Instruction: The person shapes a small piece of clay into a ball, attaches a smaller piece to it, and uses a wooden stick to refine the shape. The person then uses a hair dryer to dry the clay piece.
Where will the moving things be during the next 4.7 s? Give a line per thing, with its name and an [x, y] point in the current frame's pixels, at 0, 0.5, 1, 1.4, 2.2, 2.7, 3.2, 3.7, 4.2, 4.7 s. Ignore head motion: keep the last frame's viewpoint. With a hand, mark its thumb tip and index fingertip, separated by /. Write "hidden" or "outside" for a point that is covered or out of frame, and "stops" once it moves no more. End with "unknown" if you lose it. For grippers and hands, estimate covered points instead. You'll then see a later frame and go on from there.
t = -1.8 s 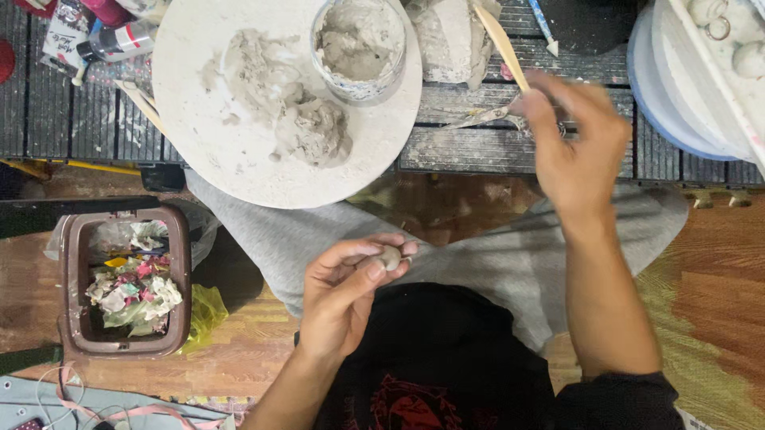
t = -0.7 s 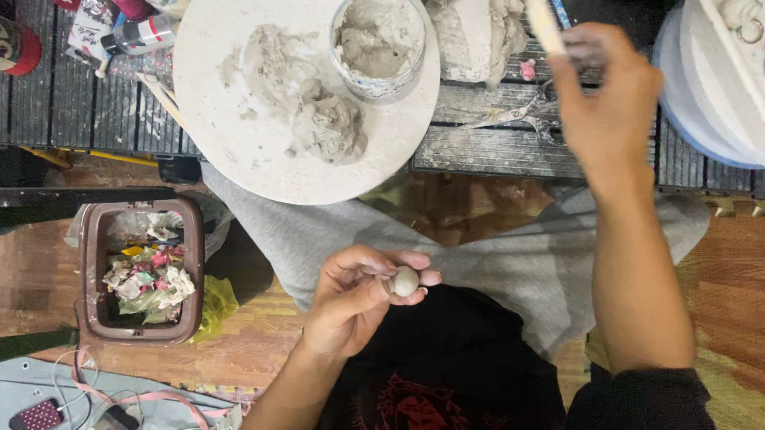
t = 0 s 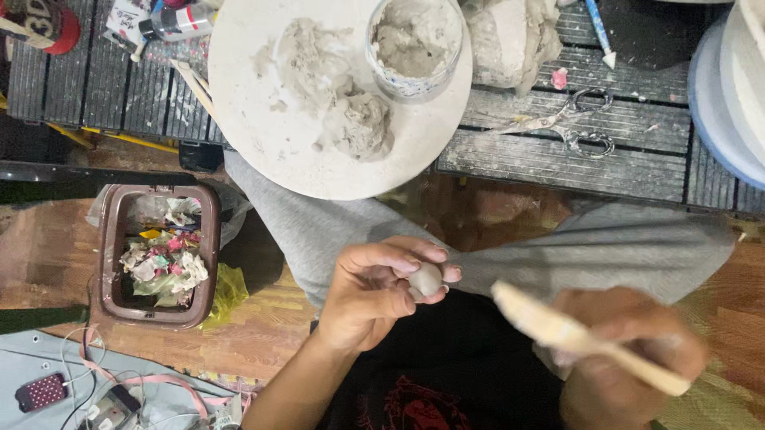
small gray clay ball figure: [426, 279] [435, 301] [439, 305] [440, 304] [441, 306] [440, 308] [438, 303] [441, 312] [454, 327] [455, 330]
wooden sculpting knife: [586, 342] [567, 359] [561, 356] [541, 388] [546, 394] [554, 381] [545, 375] [579, 386] [577, 396] [574, 400]
left hand: [409, 302]/[411, 267] [416, 337]/[421, 292] [424, 336]/[431, 294] [426, 341]/[430, 297] [427, 341]/[434, 298] [424, 341]/[431, 299] [418, 333]/[421, 288] [430, 350]/[429, 294] [450, 362]/[450, 323] [445, 360]/[448, 326]
right hand: [606, 348]/[602, 329] [610, 374]/[575, 344] [604, 367]/[568, 342] [563, 402]/[548, 384] [564, 409]/[557, 386] [585, 393]/[561, 369] [576, 398]/[558, 372] [603, 409]/[582, 382] [599, 420]/[581, 396] [590, 423]/[580, 404]

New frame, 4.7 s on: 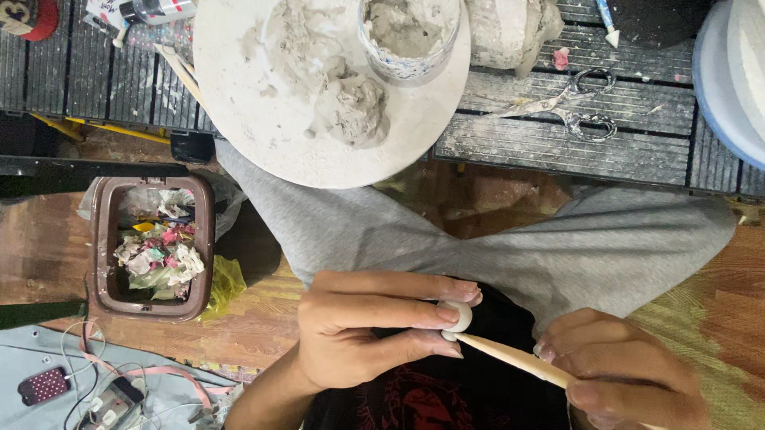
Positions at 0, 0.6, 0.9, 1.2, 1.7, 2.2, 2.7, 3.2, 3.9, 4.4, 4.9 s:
small gray clay ball figure: [455, 317] [458, 320] [459, 322] [458, 321] [460, 321] [459, 322] [458, 323] [460, 325] [468, 324] [466, 329] [469, 334]
wooden sculpting knife: [576, 385] [583, 389] [584, 391] [580, 394] [576, 407] [580, 395] [577, 404] [583, 394] [597, 387] [607, 398] [597, 399]
left hand: [446, 347]/[448, 313] [449, 351]/[455, 317] [452, 351]/[455, 317] [449, 347]/[453, 317] [452, 348]/[455, 315] [453, 354]/[455, 311] [452, 353]/[457, 315] [456, 358]/[468, 322] [463, 359]/[472, 312] [465, 356]/[467, 317] [468, 364]/[471, 318]
right hand: [591, 406]/[582, 388] [592, 405]/[590, 390] [586, 403]/[590, 394] [579, 406]/[583, 397] [580, 420]/[573, 404] [586, 403]/[591, 395] [580, 416]/[573, 401] [583, 408]/[587, 395] [621, 404]/[607, 388] [624, 419]/[620, 401] [608, 419]/[604, 402]

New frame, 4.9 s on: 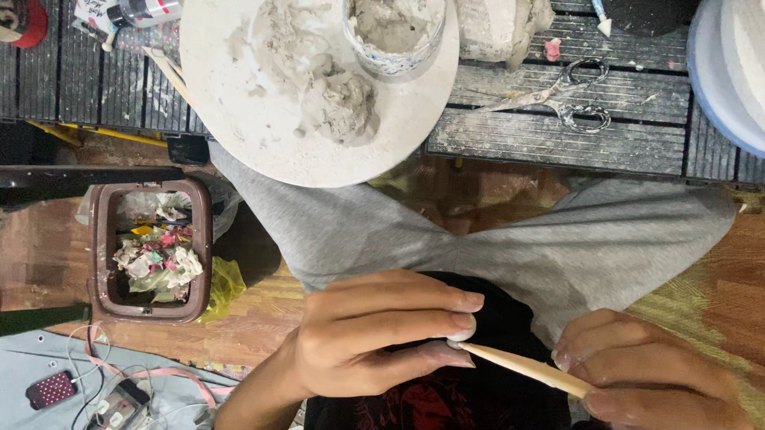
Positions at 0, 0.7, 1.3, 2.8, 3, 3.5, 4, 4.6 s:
small gray clay ball figure: [461, 330] [459, 326] [453, 310] [465, 315] [467, 318] [463, 318] [466, 322] [466, 325]
left hand: [462, 360]/[463, 314] [462, 357]/[462, 309] [459, 338]/[454, 295] [464, 340]/[474, 298] [464, 340]/[475, 302] [460, 340]/[474, 303] [464, 344]/[479, 306] [465, 347]/[474, 309]
right hand: [603, 411]/[598, 395] [610, 395]/[588, 384] [621, 399]/[614, 385] [613, 404]/[607, 389] [613, 405]/[604, 389] [616, 400]/[598, 383] [607, 404]/[602, 387] [620, 414]/[617, 395]

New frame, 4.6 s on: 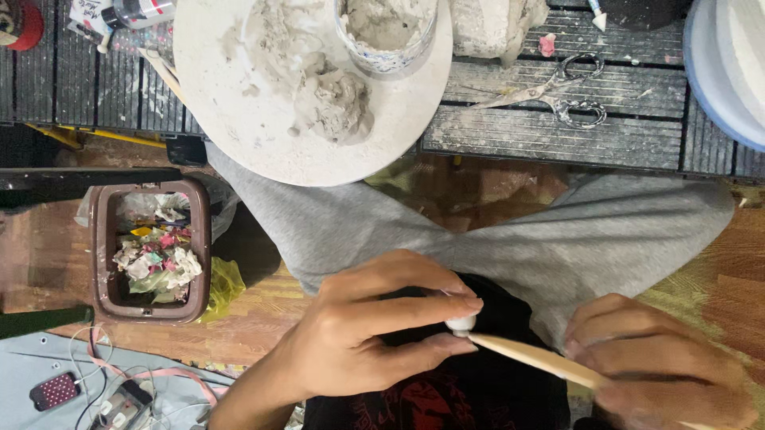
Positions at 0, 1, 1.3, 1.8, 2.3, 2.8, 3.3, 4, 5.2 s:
small gray clay ball figure: [460, 321] [459, 322] [459, 320] [457, 325] [454, 322] [456, 331] [454, 333] [441, 299] [456, 339]
wooden sculpting knife: [598, 381] [591, 374] [610, 381] [590, 372] [637, 350] [574, 317] [564, 322] [598, 304] [538, 305]
left hand: [460, 344]/[468, 306] [457, 344]/[476, 308] [458, 344]/[474, 306] [456, 346]/[476, 315] [456, 342]/[466, 313] [462, 351]/[471, 326] [462, 354]/[468, 323] [437, 323]/[447, 284] [440, 347]/[456, 282]
right hand: [617, 409]/[614, 391] [603, 395]/[584, 376] [629, 407]/[610, 386] [599, 404]/[581, 377] [691, 384]/[660, 360] [627, 316]/[583, 299] [617, 323]/[578, 304] [656, 316]/[615, 307] [482, 357]/[480, 327]

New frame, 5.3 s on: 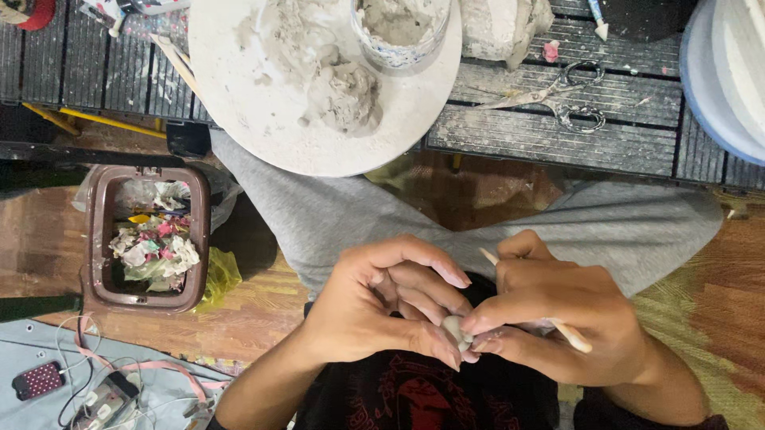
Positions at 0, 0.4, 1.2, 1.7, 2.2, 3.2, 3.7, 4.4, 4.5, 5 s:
small gray clay ball figure: [457, 331] [458, 328] [467, 315] [466, 316] [431, 276] [453, 319] [452, 322] [456, 324] stops
wooden sculpting knife: [534, 299] [532, 299] [542, 293] [539, 294] [632, 271] [606, 374] [602, 381] [608, 383] [606, 385] [611, 390]
left hand: [441, 337]/[459, 277] [451, 342]/[458, 294] [461, 338]/[464, 303] [456, 333]/[458, 306] [415, 287]/[428, 250] [440, 336]/[453, 296] [438, 336]/[450, 298] [440, 334]/[458, 303] [442, 336]/[456, 305] [448, 355]/[453, 310]
right hand: [481, 350]/[480, 319] [485, 348]/[480, 316] [487, 342]/[501, 306] [481, 339]/[490, 315] outside/[660, 238] [632, 391]/[638, 377] [607, 396]/[609, 381] [618, 393]/[624, 376] [612, 396]/[615, 378] [610, 404]/[614, 382]

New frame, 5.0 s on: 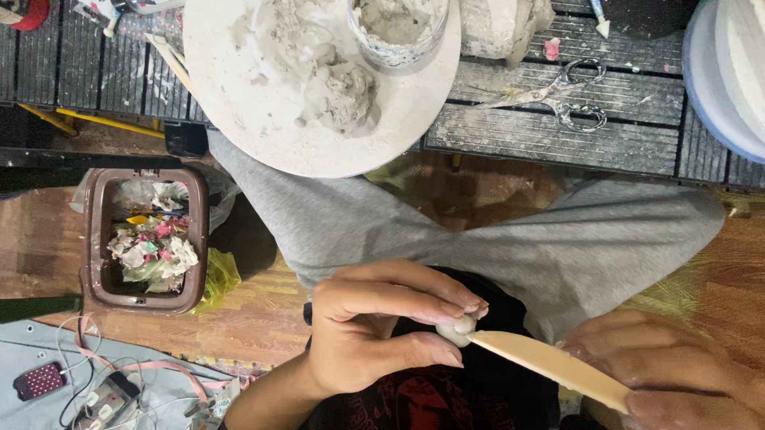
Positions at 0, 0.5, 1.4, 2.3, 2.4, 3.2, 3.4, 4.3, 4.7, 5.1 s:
small gray clay ball figure: [457, 328] [454, 329] [454, 325] [455, 305] [453, 302] [450, 282] [463, 286] [466, 270] [468, 280] [463, 273]
wooden sculpting knife: [612, 393] [616, 397] [608, 392] [627, 363] [622, 362] [712, 271] [605, 248] [554, 275] [549, 268] [539, 264]
left hand: [448, 360]/[453, 314] [452, 362]/[450, 313] [479, 357]/[452, 307] [432, 310]/[452, 286] [427, 303]/[449, 279] [430, 291]/[449, 237] [458, 308]/[458, 274] [460, 294]/[448, 244] [474, 300]/[455, 265] [479, 302]/[458, 258]
right hand: [611, 407]/[615, 385] [619, 417]/[629, 395] [619, 407]/[623, 390] [658, 379]/[651, 355] [643, 383]/[643, 360] [687, 268]/[693, 252] [571, 250]/[560, 236] [485, 290]/[500, 260] [490, 294]/[496, 263] [480, 284]/[489, 262]

